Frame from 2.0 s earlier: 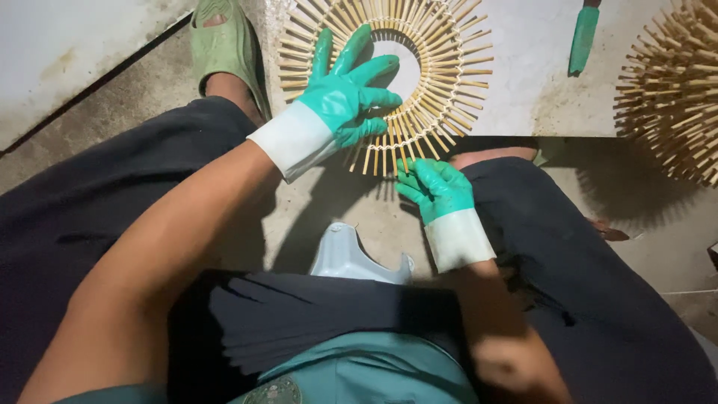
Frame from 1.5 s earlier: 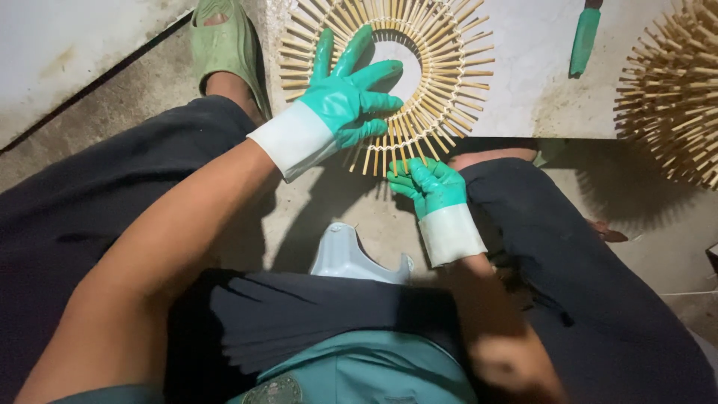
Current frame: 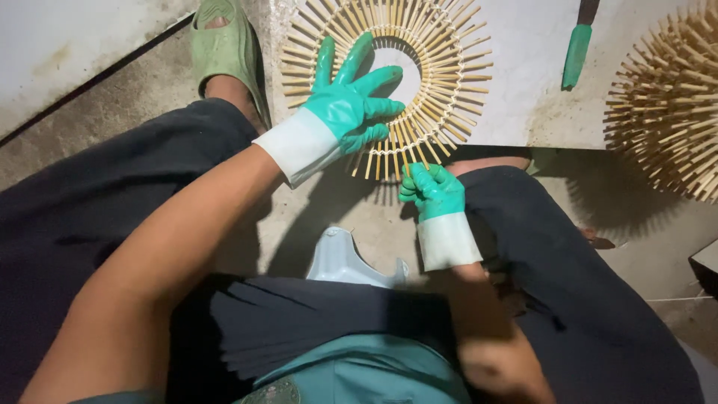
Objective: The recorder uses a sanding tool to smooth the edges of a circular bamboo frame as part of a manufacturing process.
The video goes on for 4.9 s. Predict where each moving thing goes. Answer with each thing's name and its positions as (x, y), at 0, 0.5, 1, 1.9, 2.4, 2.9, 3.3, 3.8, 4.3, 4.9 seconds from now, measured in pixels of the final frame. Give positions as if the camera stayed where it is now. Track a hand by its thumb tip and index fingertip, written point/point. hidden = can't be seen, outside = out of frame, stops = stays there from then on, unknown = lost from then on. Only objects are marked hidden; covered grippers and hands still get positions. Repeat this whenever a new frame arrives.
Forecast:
left hand: (381, 137)/(398, 114) (382, 135)/(398, 109) (376, 134)/(391, 121) (373, 140)/(385, 121) (371, 135)/(389, 117) (369, 137)/(382, 126) (373, 146)/(386, 125) (380, 149)/(393, 114) (381, 147)/(400, 117) (384, 144)/(387, 117)
right hand: (417, 169)/(410, 168) (417, 168)/(414, 166) (430, 166)/(420, 167) (417, 171)/(410, 169) (409, 176)/(402, 174) (420, 172)/(413, 171) (418, 176)/(411, 173) (415, 175)/(407, 172) (402, 182)/(397, 178) (414, 176)/(406, 173)

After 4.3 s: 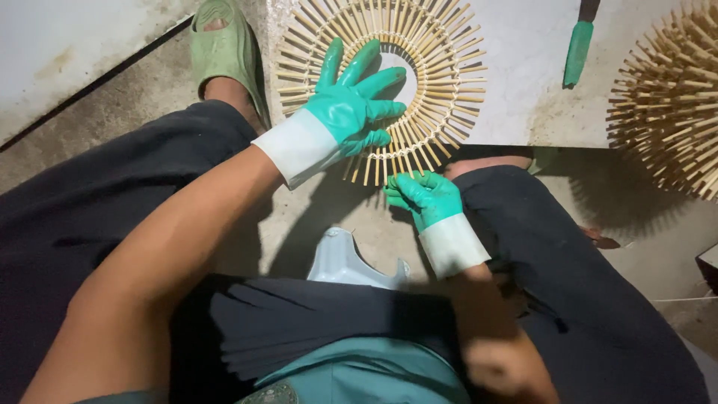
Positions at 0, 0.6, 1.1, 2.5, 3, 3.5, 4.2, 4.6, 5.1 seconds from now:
left hand: (381, 145)/(400, 115) (384, 142)/(387, 115) (382, 141)/(392, 116) (378, 143)/(382, 119) (377, 144)/(379, 121) (376, 140)/(379, 118) stops
right hand: (403, 180)/(397, 177) (415, 175)/(407, 172) (412, 177)/(405, 173) (401, 183)/(391, 182) (394, 185)/(386, 183) (392, 183)/(381, 183) (407, 176)/(399, 174) stops

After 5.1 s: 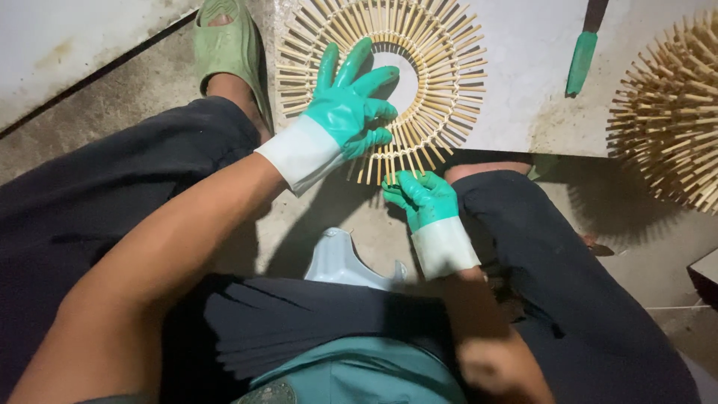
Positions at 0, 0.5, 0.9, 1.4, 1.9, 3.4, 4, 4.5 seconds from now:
left hand: (386, 143)/(390, 120) (387, 142)/(392, 121) (389, 142)/(392, 121) (387, 142)/(391, 123) (377, 142)/(387, 125) (378, 148)/(397, 122) (380, 153)/(387, 130) (368, 140)/(385, 127)
right hand: (405, 177)/(401, 176) (398, 182)/(393, 181) (399, 182)/(392, 179) (402, 181)/(394, 179) (420, 175)/(411, 172) (409, 180)/(398, 179) (407, 187)/(395, 185) (417, 185)/(406, 182)

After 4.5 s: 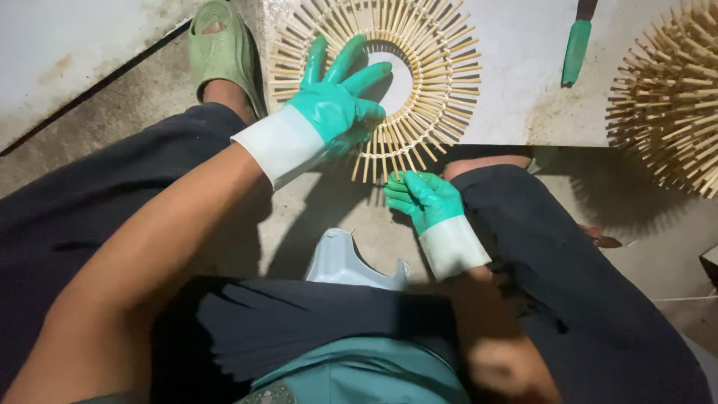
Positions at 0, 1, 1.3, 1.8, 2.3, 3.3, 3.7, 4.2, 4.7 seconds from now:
left hand: (363, 137)/(379, 122) (367, 141)/(382, 123) (377, 147)/(390, 121) (379, 142)/(390, 119) (373, 138)/(390, 124) (362, 138)/(381, 130) (383, 152)/(396, 124) (381, 147)/(382, 130) (363, 138)/(374, 128)
right hand: (414, 179)/(403, 177) (408, 175)/(399, 170) (407, 173)/(398, 171) (421, 169)/(409, 170) (411, 177)/(394, 177) (419, 173)/(409, 171) (418, 175)/(408, 170) (399, 188)/(389, 184) (419, 176)/(408, 175)

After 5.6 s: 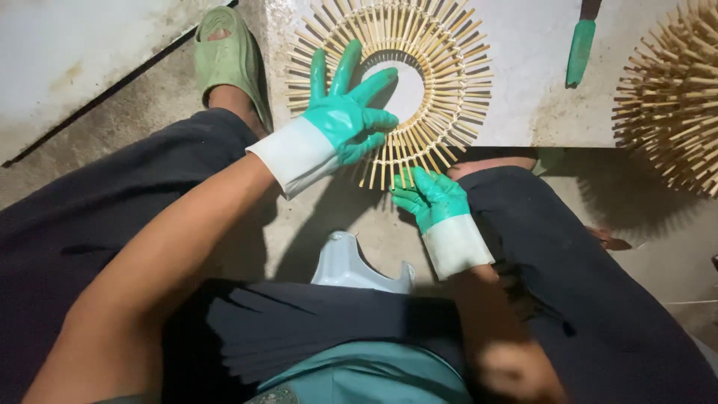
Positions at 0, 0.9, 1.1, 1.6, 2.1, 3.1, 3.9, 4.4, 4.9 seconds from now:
circular bamboo spoke frame: (390, 86) (389, 78) (390, 81) (390, 83) (394, 81) (387, 65) (386, 60) stops
green-handled flat metal tool: (585, 29) (585, 29) (585, 29) (585, 29) (585, 29) (482, 53) (420, 81) (427, 71) (425, 73)
left hand: (378, 146)/(391, 131) (389, 146)/(403, 112) (390, 149)/(406, 115) (387, 149)/(400, 122) (397, 105)/(397, 67) (368, 57)/outside (371, 52)/outside (366, 57)/outside (364, 53)/outside
right hand: (424, 176)/(410, 172) (427, 176)/(415, 173) (425, 176)/(413, 174) (429, 172)/(417, 169) (498, 170)/(490, 175) (451, 17)/(449, 40) (401, 44)/(394, 66) (409, 33)/(400, 56) (408, 35)/(399, 56)

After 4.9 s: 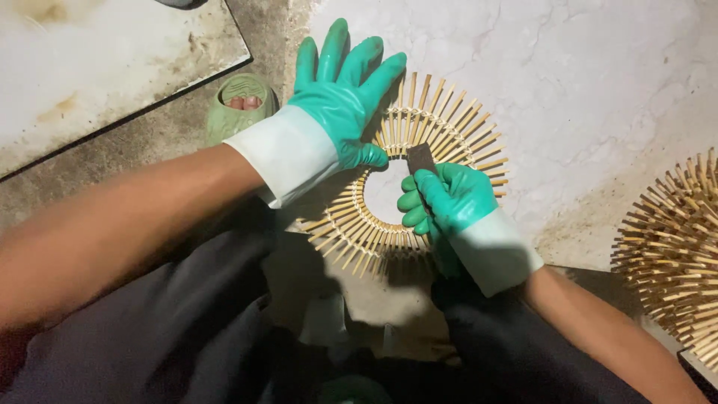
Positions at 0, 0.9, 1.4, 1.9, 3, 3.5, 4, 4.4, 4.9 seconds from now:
green-handled flat metal tool: (433, 203) (433, 204) (422, 214) (427, 201) (433, 202) (434, 201) (435, 209) stops
left hand: (375, 168)/(402, 55) (384, 171)/(389, 50) (380, 172)/(382, 54) (378, 172)/(377, 53) (376, 168)/(412, 49) (380, 159)/(407, 58) (401, 87)/(393, 74) (398, 92)/(385, 77) (381, 176)/(415, 61)
right hand: (421, 175)/(409, 188) (423, 178)/(410, 189) (404, 213)/(412, 226) (413, 174)/(401, 188) (421, 174)/(409, 187) (419, 171)/(407, 187) (421, 181)/(409, 195) stops

